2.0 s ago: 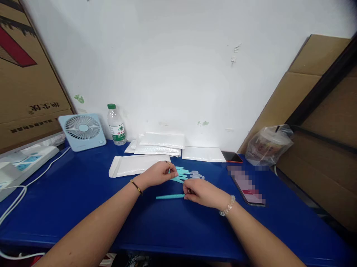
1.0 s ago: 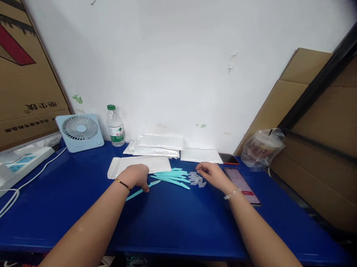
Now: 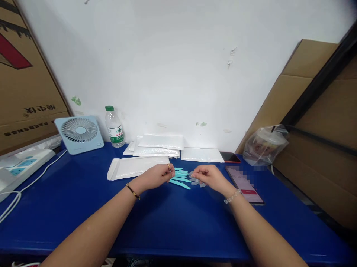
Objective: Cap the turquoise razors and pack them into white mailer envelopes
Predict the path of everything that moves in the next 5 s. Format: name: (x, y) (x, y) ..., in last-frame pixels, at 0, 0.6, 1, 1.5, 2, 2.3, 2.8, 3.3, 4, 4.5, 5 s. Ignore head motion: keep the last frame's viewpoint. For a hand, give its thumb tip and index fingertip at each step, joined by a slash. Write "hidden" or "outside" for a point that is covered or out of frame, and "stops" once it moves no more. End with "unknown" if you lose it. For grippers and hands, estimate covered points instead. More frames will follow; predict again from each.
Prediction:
turquoise razor: (175, 179) (176, 173) (176, 173) (176, 173) (184, 185) (180, 196) stops
left hand: (176, 173)/(173, 179) (177, 175)/(176, 177) (176, 171)/(174, 179) (177, 170)/(172, 180) (183, 188)/(181, 191) (176, 185)/(178, 181) (175, 180)/(174, 181) (175, 179)/(174, 181) (174, 177)/(173, 178) stops
right hand: (192, 174)/(193, 178) (191, 170)/(188, 171) (193, 169)/(190, 167) (191, 171)/(189, 169) (190, 174)/(186, 173) (200, 181)/(196, 182) (194, 181)/(194, 182) (191, 181)/(192, 182) (193, 179)/(194, 180) stops

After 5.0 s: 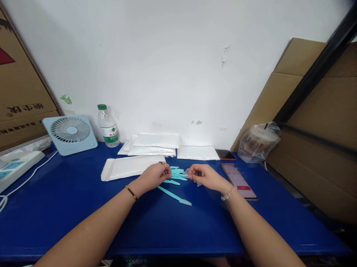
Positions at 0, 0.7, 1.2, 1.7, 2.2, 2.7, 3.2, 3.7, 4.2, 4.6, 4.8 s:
turquoise razor: (173, 176) (173, 190) stops
turquoise razor: hidden (168, 177) (169, 178) (171, 178) (172, 180) (176, 183) (173, 188) stops
left hand: (171, 176)/(169, 177) (166, 180)/(166, 176) (165, 180)/(165, 180) (168, 179)/(168, 179) (170, 180)/(169, 180) (175, 184)/(173, 185) (167, 177)/(167, 177) (167, 178)/(166, 179) stops
right hand: (189, 177)/(189, 178) (202, 183)/(198, 181) (204, 182)/(201, 180) (193, 180)/(193, 181) (188, 181)/(187, 182) (184, 184)/(184, 184) (198, 179)/(195, 179) (192, 180)/(192, 182) (190, 179)/(190, 181) (190, 183)/(191, 185) (194, 183)/(194, 184)

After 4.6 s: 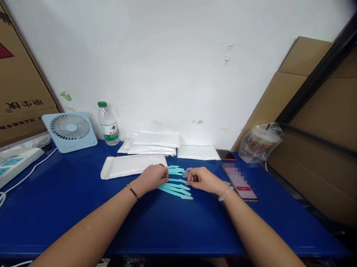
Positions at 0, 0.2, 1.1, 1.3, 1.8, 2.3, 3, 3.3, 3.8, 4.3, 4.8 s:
turquoise razor: (171, 179) (171, 180) (176, 185) stops
turquoise razor: hidden hidden (172, 175) (171, 175) (172, 176) (173, 177) (173, 177) (173, 177) (173, 179) (177, 183) (177, 183)
right hand: (190, 183)/(191, 185) (194, 183)/(194, 183) (190, 176)/(189, 177) (193, 175)/(192, 178) (193, 177)/(193, 179) (192, 177)/(192, 179) (191, 178)/(191, 181) (190, 179)/(190, 181) (193, 172)/(190, 172) (192, 173)/(191, 176) (189, 175)/(188, 178)

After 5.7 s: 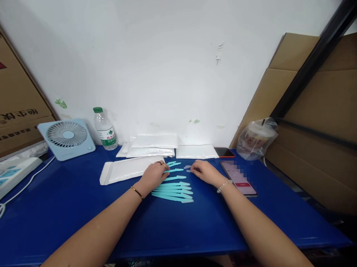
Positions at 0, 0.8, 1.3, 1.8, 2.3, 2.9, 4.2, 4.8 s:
turquoise razor: (170, 171) (172, 173) (176, 178) stops
turquoise razor: (171, 165) (171, 165) (171, 165) (172, 174) (175, 177) stops
turquoise razor: (168, 163) (168, 163) (168, 163) (168, 163) (168, 163) (168, 163) (172, 173) (172, 173)
clear plastic razor cap: (187, 167) (187, 167) (187, 167) (186, 171) (186, 172) (186, 175) (192, 172) (186, 174)
right hand: (193, 170)/(192, 172) (189, 173)/(189, 176) (192, 168)/(188, 165) (192, 170)/(191, 172) (187, 175)/(186, 176) (192, 174)/(191, 176) (195, 173)/(195, 173) (188, 175)/(189, 176)

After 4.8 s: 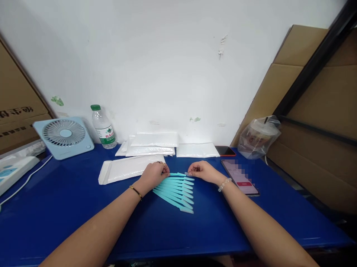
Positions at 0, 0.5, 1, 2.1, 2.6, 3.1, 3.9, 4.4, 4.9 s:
white padded mailer envelope: (131, 169) (131, 169) (131, 169) (142, 173) (176, 201) (176, 188) (161, 174) (141, 162) (112, 197)
bunch of turquoise razors: hidden hidden (179, 188) (187, 159) (189, 155) (196, 152) (185, 167) (157, 147) hidden
left hand: (168, 174)/(168, 174) (175, 182)/(174, 167) (174, 193)/(175, 187) (143, 183)/(136, 169) (152, 196)/(156, 180) (176, 201)/(181, 166) (166, 179)/(168, 160) (155, 165)/(151, 147) (137, 172)/(145, 145)
right hand: (188, 175)/(189, 175) (184, 177)/(183, 171) (185, 194)/(180, 187) (187, 167)/(188, 169) (191, 164)/(194, 168) (199, 160)/(201, 162) (196, 166)/(193, 164) (164, 151)/(148, 143) (129, 129)/(128, 130)

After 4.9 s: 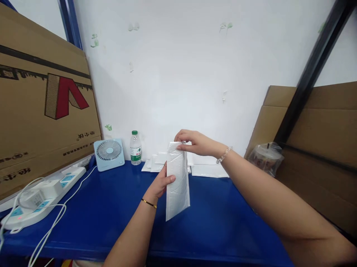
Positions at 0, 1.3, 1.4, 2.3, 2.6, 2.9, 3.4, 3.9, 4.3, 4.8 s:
white padded mailer envelope: (177, 182) (208, 168) (213, 168) stops
white padded mailer envelope: (161, 158) (161, 158) (174, 159) (178, 172) (177, 170) (162, 169) (154, 159) (148, 158) (144, 158) (130, 183)
bunch of turquoise razors: hidden hidden hidden hidden (204, 185) (197, 186) (189, 188) (187, 188) (188, 189) (191, 190)
left hand: (177, 177)/(176, 160) (164, 164)/(165, 163) (169, 168)/(169, 168) (177, 156)/(175, 152) (175, 154)/(172, 149) (163, 151)/(163, 148) (165, 143)/(163, 138) unknown
right hand: (179, 147)/(176, 148) (209, 158)/(209, 158) (195, 158)/(195, 160) (200, 176)/(194, 178) (203, 174)/(199, 176) (194, 188)/(192, 183) (192, 193)/(189, 183) (192, 192)/(188, 185) (193, 192)/(189, 185) (197, 196)/(191, 186)

